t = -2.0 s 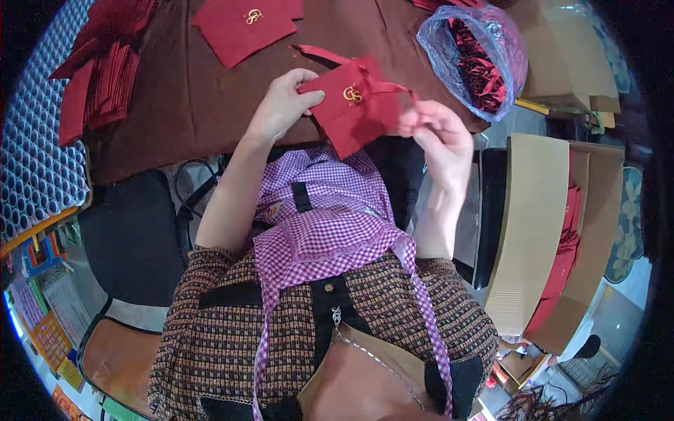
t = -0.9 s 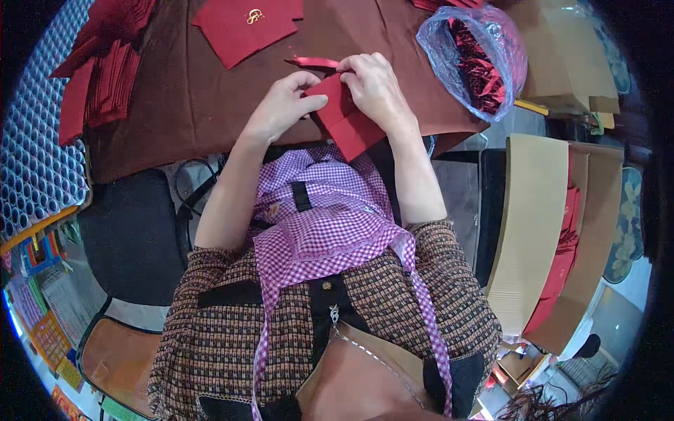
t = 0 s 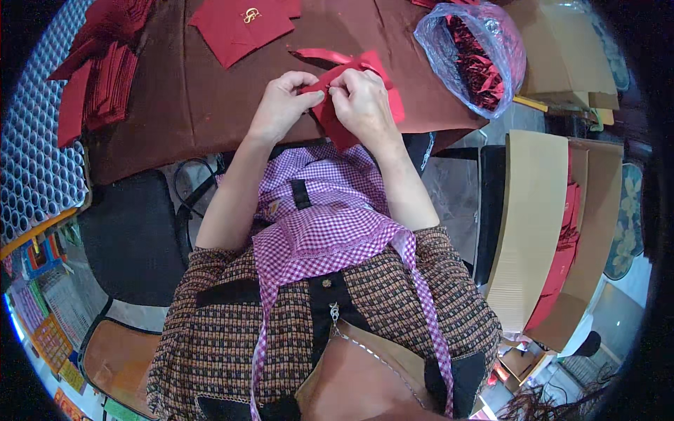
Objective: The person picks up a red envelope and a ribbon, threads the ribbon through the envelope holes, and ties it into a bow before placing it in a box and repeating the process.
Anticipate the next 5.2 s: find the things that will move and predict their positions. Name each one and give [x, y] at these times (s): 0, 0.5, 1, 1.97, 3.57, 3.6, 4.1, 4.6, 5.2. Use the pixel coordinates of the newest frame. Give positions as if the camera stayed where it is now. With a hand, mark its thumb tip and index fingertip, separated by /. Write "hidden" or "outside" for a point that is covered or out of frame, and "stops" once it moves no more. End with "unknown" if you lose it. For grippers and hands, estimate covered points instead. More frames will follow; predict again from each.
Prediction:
red paper gift bag with gold logo: [345, 107] [345, 109] [345, 109] [340, 115] [354, 116] [353, 117] [347, 124] [343, 143] [338, 116]
red satin ribbon: [343, 60] [345, 62] [342, 61] [339, 64] [352, 133] [352, 134] [356, 146] [339, 130] [327, 79]
left hand: [322, 93]/[320, 84] [320, 96]/[321, 87] [314, 92]/[313, 81] [316, 95]/[317, 86] [306, 104]/[308, 99] [306, 104]/[307, 100] [312, 120]/[313, 116] [317, 95]/[320, 93] [321, 121]/[317, 100]
right hand: [336, 89]/[340, 87] [336, 89]/[341, 86] [332, 90]/[339, 84] [338, 89]/[333, 73] [384, 100]/[377, 95] [384, 101]/[377, 94] [397, 80]/[397, 61] [365, 134]/[360, 135] [360, 101]/[356, 90]

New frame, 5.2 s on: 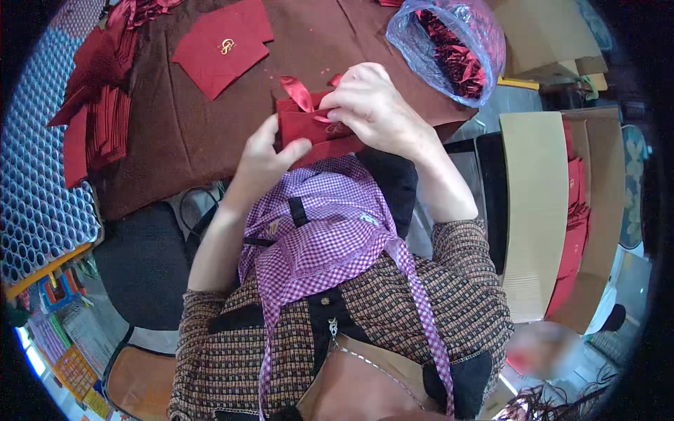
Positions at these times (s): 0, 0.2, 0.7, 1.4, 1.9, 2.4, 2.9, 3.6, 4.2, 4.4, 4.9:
red paper gift bag with gold logo: [319, 133] [329, 134] [306, 131] [315, 94] [312, 107] [315, 107] [313, 115] [308, 121] stops
red satin ribbon: [303, 99] [318, 101] [295, 88] [267, 48] [253, 77] [262, 77] [261, 76] [267, 72] stops
red satin ribbon: hidden hidden hidden hidden hidden hidden [368, 97] [355, 156] stops
left hand: [305, 139]/[299, 120] [305, 133]/[308, 123] [281, 121]/[289, 107] [268, 84]/[261, 69] [278, 93]/[274, 90] [285, 94]/[282, 89] [282, 96]/[281, 89] [295, 94]/[285, 87] [295, 95]/[290, 84] [295, 93]/[290, 82] [296, 91]/[296, 84]
right hand: [336, 115]/[329, 105] [337, 89]/[333, 79] [339, 75]/[344, 55] [350, 111]/[338, 87] [421, 24]/[417, 15] [413, 24]/[410, 20] [350, 155]/[344, 155] [320, 92]/[320, 84] [316, 82]/[316, 78] [315, 81]/[316, 78] [310, 81]/[311, 79]

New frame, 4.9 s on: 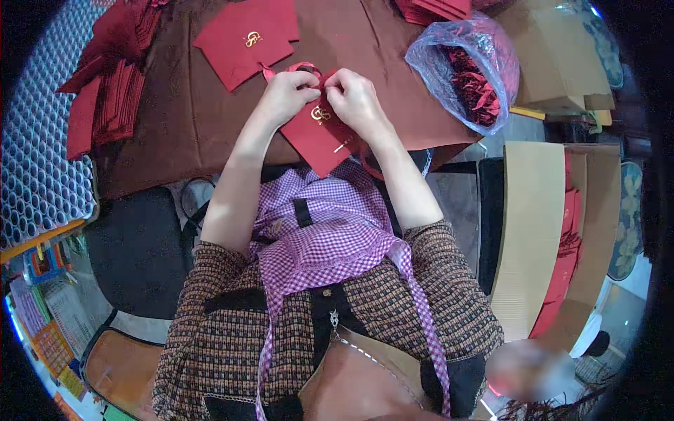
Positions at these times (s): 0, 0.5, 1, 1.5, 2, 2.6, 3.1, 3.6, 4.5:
red paper gift bag with gold logo: [321, 126] [323, 127] [325, 128] [333, 135] [342, 125] [342, 122] [342, 133] [349, 133] [343, 133]
red satin ribbon: [290, 68] [288, 72] [288, 73] [311, 75] [328, 68] [326, 61] [344, 69] [338, 70] [336, 69]
red satin ribbon: [369, 165] [368, 166] [373, 166] [377, 166] [356, 97] [364, 109] [347, 86] [348, 86] [364, 94]
left hand: [315, 93]/[316, 87] [317, 94]/[318, 88] [317, 91]/[320, 88] [324, 96]/[326, 97] [310, 80]/[300, 73] [313, 111]/[312, 93] [320, 115]/[329, 99] [316, 115]/[317, 104] [316, 113]/[317, 105]
right hand: [332, 86]/[332, 83] [335, 87]/[338, 81] [333, 88]/[330, 77] [339, 94]/[338, 89] [355, 77]/[352, 72] [377, 169]/[391, 157] [365, 110]/[356, 94] [363, 93]/[354, 86] [356, 123]/[348, 111]

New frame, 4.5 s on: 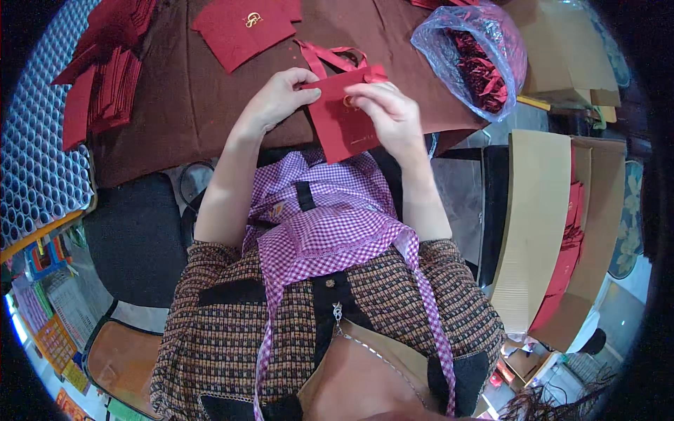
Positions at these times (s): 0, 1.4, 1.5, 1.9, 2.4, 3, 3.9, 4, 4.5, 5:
red paper gift bag with gold logo: [347, 115] [345, 116] [345, 116] [348, 119] [346, 120] [346, 124] [357, 120] [358, 118] [360, 135] [372, 129]
red satin ribbon: [339, 51] [335, 50] [335, 50] [336, 52] [339, 52] [349, 56] [346, 55] [347, 51] [357, 63] [387, 80]
red satin ribbon: [369, 75] [354, 73] [354, 73] [356, 75] [361, 73] [361, 80] [353, 129] [354, 128] [362, 123] [327, 105]
left hand: [318, 94]/[319, 86] [315, 95]/[316, 88] [314, 95]/[316, 88] [316, 99]/[318, 91] [318, 100]/[319, 92] [322, 107]/[328, 102] [315, 112]/[318, 109] [315, 109]/[318, 106] [339, 122]/[338, 119] [276, 84]/[275, 87]
right hand: [360, 104]/[352, 91] [331, 92]/[335, 88] [332, 91]/[336, 87] [329, 91]/[331, 87] [339, 94]/[338, 82] [344, 107]/[345, 100] [390, 95]/[383, 87] [391, 93]/[384, 86] [375, 116]/[367, 107] [395, 122]/[391, 120]

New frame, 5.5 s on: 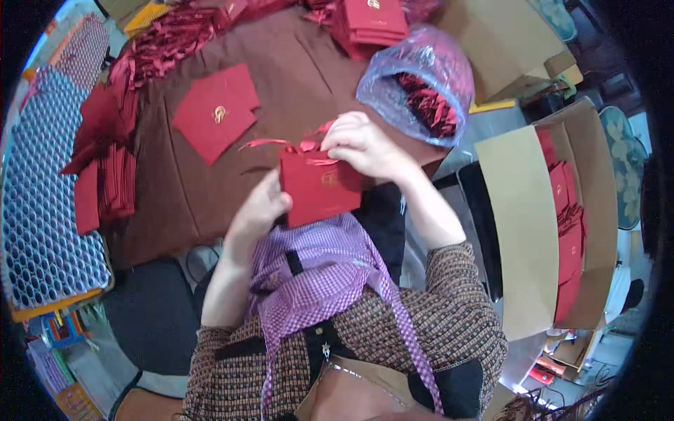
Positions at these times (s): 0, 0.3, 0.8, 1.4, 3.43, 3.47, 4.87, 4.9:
red paper gift bag with gold logo: [320, 184] [296, 144] outside [374, 10] hidden hidden hidden hidden
red satin ribbon: [315, 137] [286, 105] hidden hidden hidden hidden hidden hidden
red satin ribbon: [293, 148] [271, 121] hidden hidden hidden hidden hidden hidden
red paper gift bag with gold logo: [215, 121] [215, 121] [215, 121] [215, 121] [296, 174] [296, 174] [289, 185] [289, 185]
left hand: [290, 187]/[300, 167] [270, 146]/[283, 138] [286, 156]/[293, 155] [295, 155]/[296, 154] [285, 155]/[275, 137] [286, 155]/[276, 138] [282, 154]/[275, 149] [282, 154]/[275, 149]
right hand: [333, 154]/[328, 149] [314, 198]/[288, 155] [404, 0]/outside [378, 20]/[377, 7] [397, 74]/[393, 69] [397, 74]/[394, 69] [361, 193]/[357, 197] [357, 201]/[353, 206]

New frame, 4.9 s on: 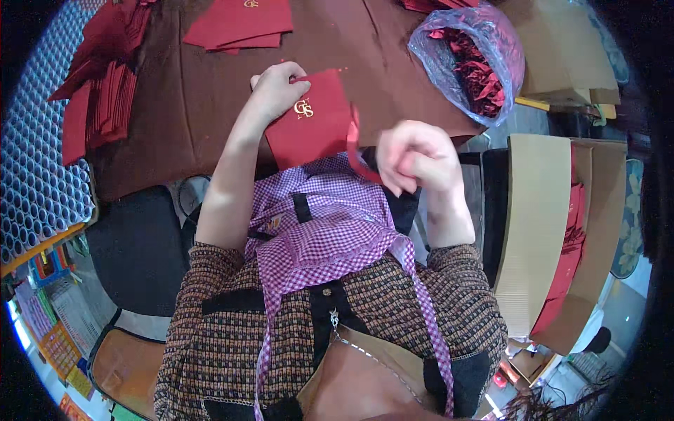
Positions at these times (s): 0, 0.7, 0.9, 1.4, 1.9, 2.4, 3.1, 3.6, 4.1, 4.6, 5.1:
red paper gift bag with gold logo: [309, 120] [314, 128] [319, 125] [321, 126] [322, 125] [328, 137] [324, 141] [324, 143] [339, 129] [325, 111] [328, 117]
red satin ribbon: [357, 161] hidden hidden hidden hidden [345, 103] [345, 112] [331, 92] [360, 93] [348, 81] [366, 91]
left hand: [308, 85]/[300, 78] [317, 91]/[309, 87] [321, 93]/[313, 84] [325, 95]/[319, 84] [327, 92]/[326, 86] [327, 95]/[328, 91] [334, 109]/[336, 108] [284, 47]/[290, 52] [314, 111]/[312, 98] [293, 97]/[296, 93] [293, 111]/[296, 99]
right hand: [402, 161]/[395, 164] [338, 101]/[340, 94] [340, 96]/[343, 90] [342, 92]/[346, 89] [341, 89]/[343, 83] [354, 102]/[352, 94] [354, 113]/[351, 107] [367, 110]/[361, 110] [363, 81]/[361, 82] [389, 113]/[393, 105] [448, 146]/[438, 113]

